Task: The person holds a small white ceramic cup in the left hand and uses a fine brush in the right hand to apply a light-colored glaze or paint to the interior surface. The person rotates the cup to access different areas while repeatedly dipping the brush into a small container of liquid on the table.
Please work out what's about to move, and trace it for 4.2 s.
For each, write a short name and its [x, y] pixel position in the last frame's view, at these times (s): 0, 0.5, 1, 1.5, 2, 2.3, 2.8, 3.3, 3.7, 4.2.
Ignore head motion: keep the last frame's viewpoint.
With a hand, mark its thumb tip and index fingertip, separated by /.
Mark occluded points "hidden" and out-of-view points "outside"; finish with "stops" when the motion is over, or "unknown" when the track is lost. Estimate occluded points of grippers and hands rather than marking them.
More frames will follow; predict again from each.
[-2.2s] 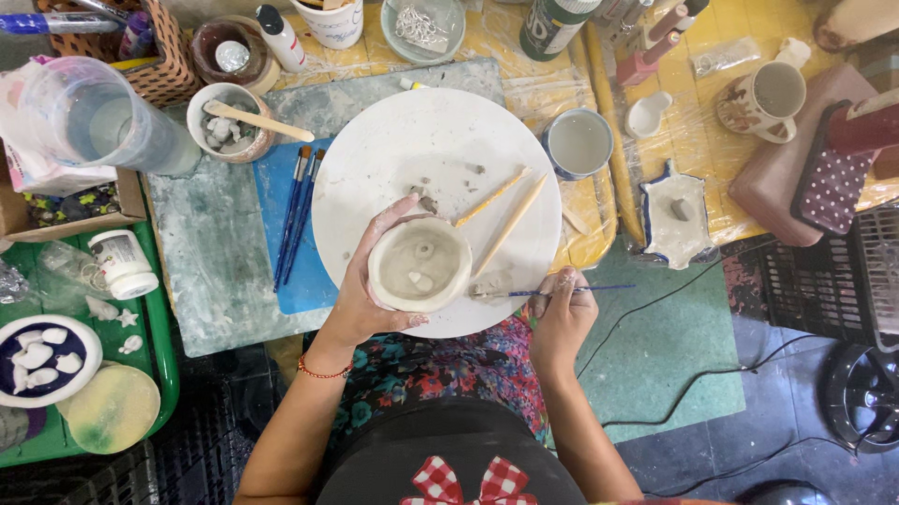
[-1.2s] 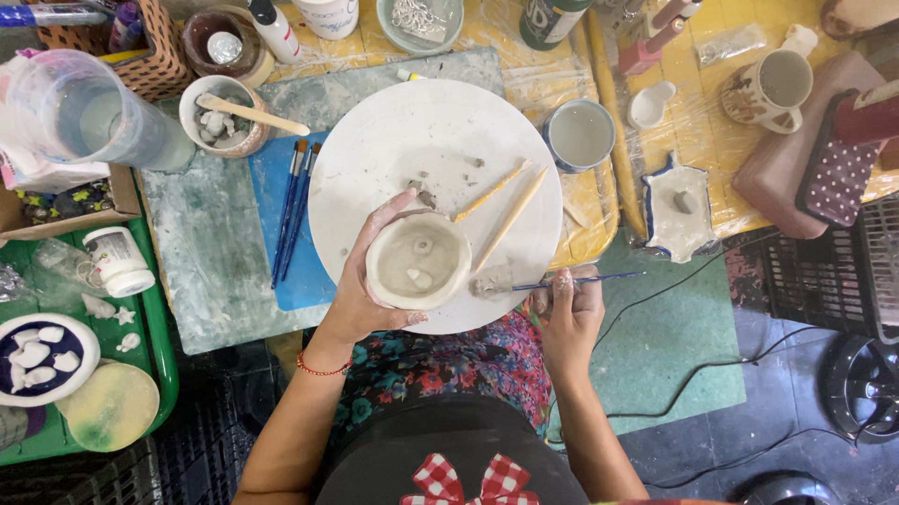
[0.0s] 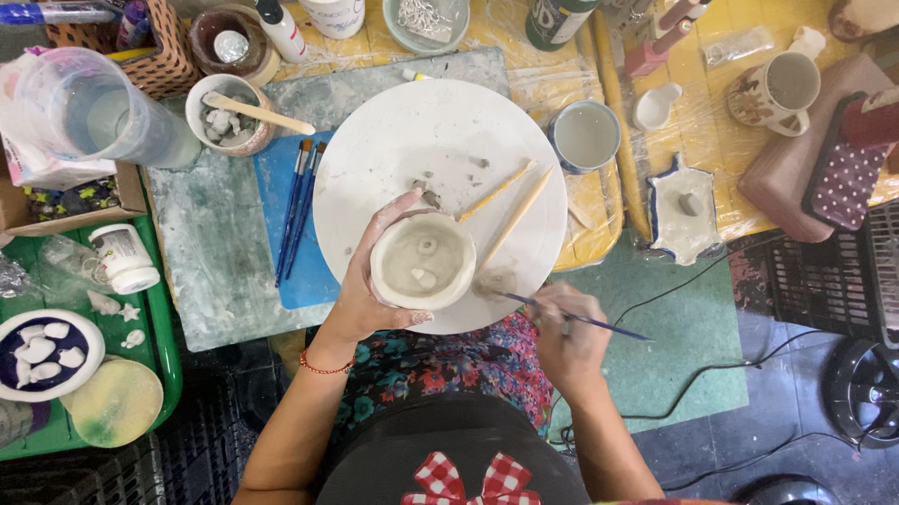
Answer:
thin blue paintbrush: [566, 314] [551, 318] [574, 308] [571, 317] [528, 330] [579, 314] [589, 297] [664, 211] [652, 147] [645, 203]
right hand: [547, 294]/[553, 296] [534, 302]/[545, 303] [562, 295]/[560, 293] [560, 309]/[558, 301] [517, 321]/[518, 311] [560, 297]/[564, 295] [576, 283]/[570, 287] [680, 202]/[673, 207] [647, 140]/[642, 142] [685, 199]/[667, 206]

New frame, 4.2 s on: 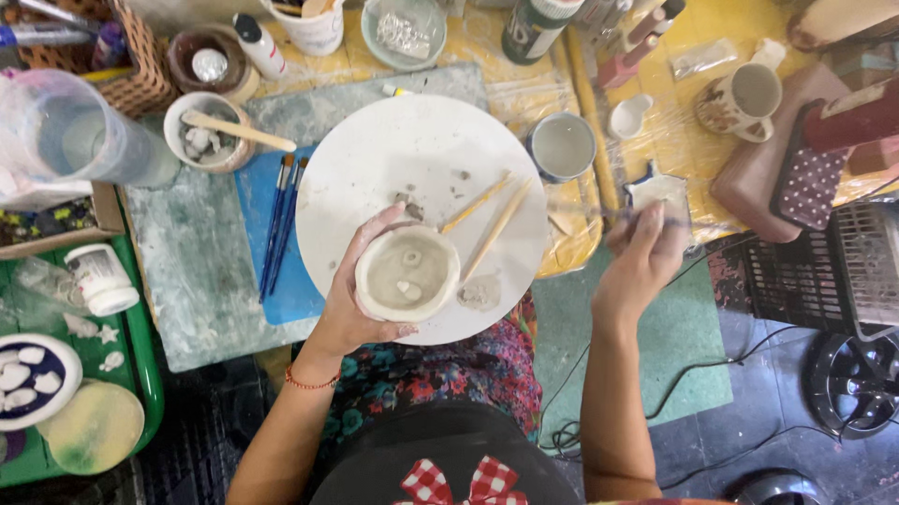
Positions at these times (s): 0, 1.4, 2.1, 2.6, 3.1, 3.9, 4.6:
thin blue paintbrush: [618, 213] [537, 344] [532, 332] [530, 327] [527, 328] [557, 321] [548, 337]
right hand: [655, 209]/[639, 216] [507, 322]/[519, 321] [509, 311]/[517, 311] [513, 311]/[519, 309] [508, 314]/[517, 313] [532, 300]/[538, 306] [529, 309]/[534, 315]

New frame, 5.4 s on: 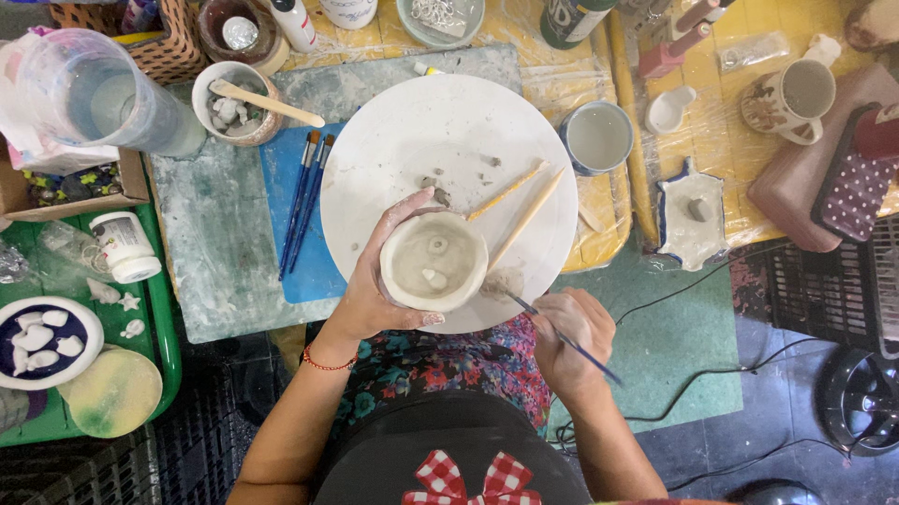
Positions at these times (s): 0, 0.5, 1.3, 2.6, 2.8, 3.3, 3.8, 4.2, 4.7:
thin blue paintbrush: [558, 334] [536, 320] [547, 313] [592, 324] [585, 332] [560, 343] [553, 340] [559, 334] [554, 324]
right hand: [527, 312]/[547, 313] [511, 304]/[535, 305] [515, 298]/[535, 299] [580, 314]/[581, 306] [577, 322]/[569, 314] [561, 335]/[553, 328] [556, 331]/[548, 330] [561, 326]/[556, 322] [553, 321]/[546, 319]

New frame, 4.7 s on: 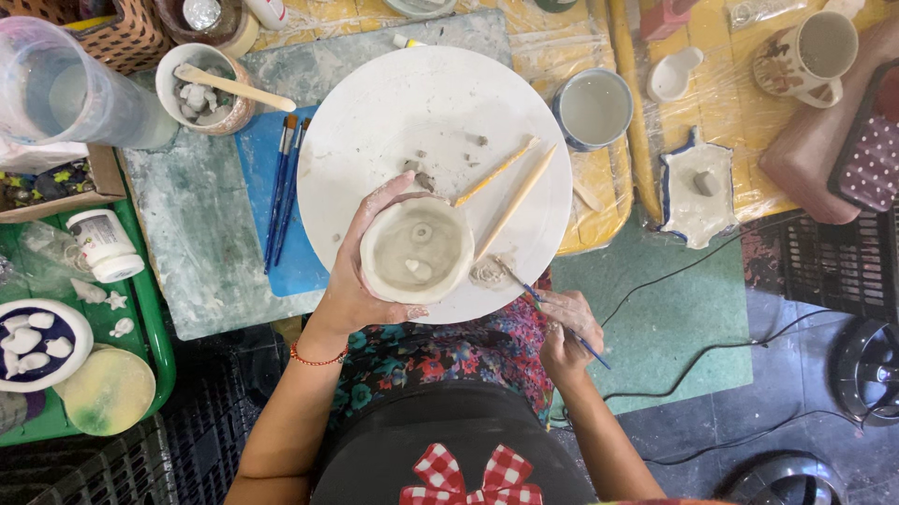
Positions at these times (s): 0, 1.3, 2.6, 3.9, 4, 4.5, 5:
thin blue paintbrush: [553, 313] [546, 316] [579, 309] [572, 334] [566, 346] [555, 340] [558, 332]
right hand: [553, 310]/[546, 309] [547, 309]/[539, 307] [582, 309]/[589, 307] [582, 334]/[587, 343] [557, 328]/[571, 341] [551, 335]/[565, 342] [556, 316]/[567, 325]

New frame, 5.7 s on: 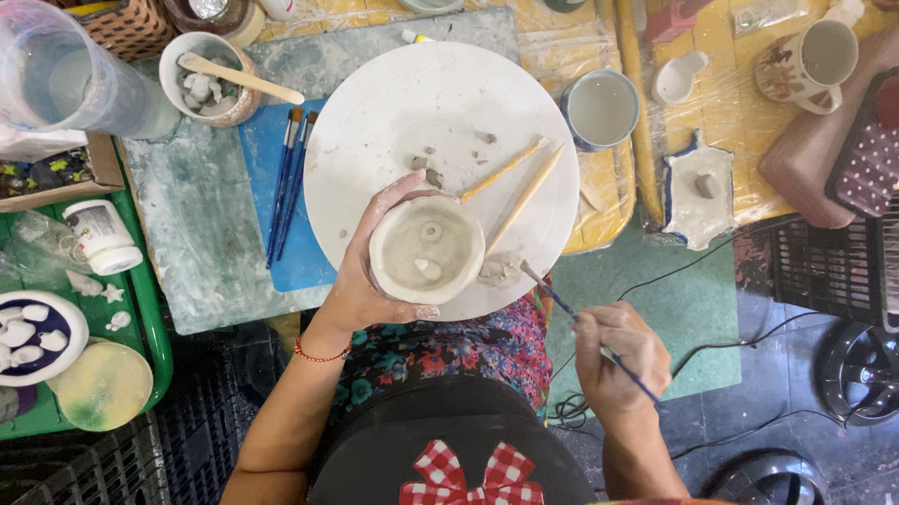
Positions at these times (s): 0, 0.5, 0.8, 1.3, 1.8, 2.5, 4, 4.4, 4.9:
thin blue paintbrush: [594, 337] [578, 335] [578, 330] [579, 319] [581, 332] [572, 325] [537, 304] [543, 299] [586, 291]
right hand: [579, 312]/[602, 326] [573, 321]/[585, 328] [571, 319]/[578, 328] [566, 309]/[586, 311] [567, 317]/[583, 318] [546, 302]/[562, 300] [509, 287]/[522, 287] [519, 279]/[533, 278] [583, 268]/[589, 279]

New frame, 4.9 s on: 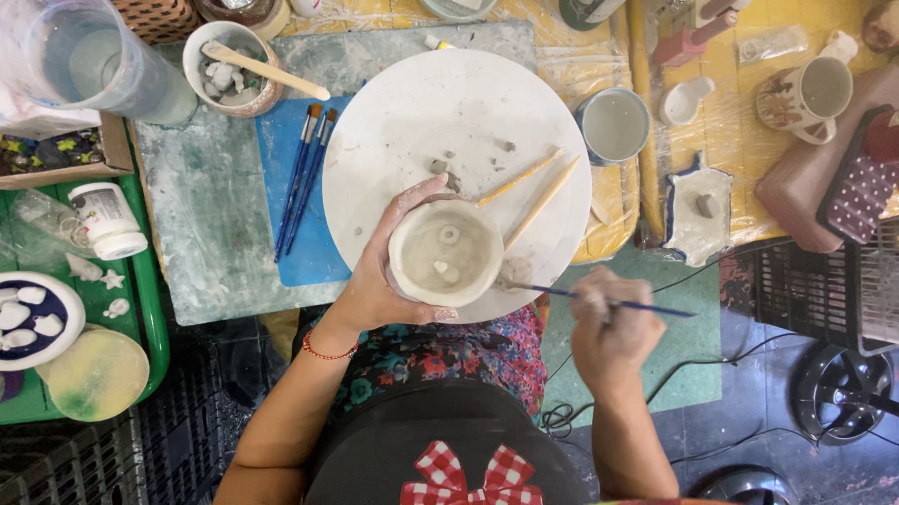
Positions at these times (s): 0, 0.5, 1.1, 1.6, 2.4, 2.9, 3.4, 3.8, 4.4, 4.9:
thin blue paintbrush: [596, 299] [607, 291] [597, 294] [614, 297] [606, 295] [566, 249] [554, 249] [548, 252] [555, 245] [538, 242]
right hand: [593, 276]/[600, 287] [622, 278]/[620, 288] [609, 282]/[606, 290] [629, 285]/[623, 291] [538, 332]/[556, 327] [542, 305]/[520, 290] [540, 300]/[512, 290] [539, 302]/[508, 288] [550, 296]/[518, 289] [546, 295]/[510, 287]

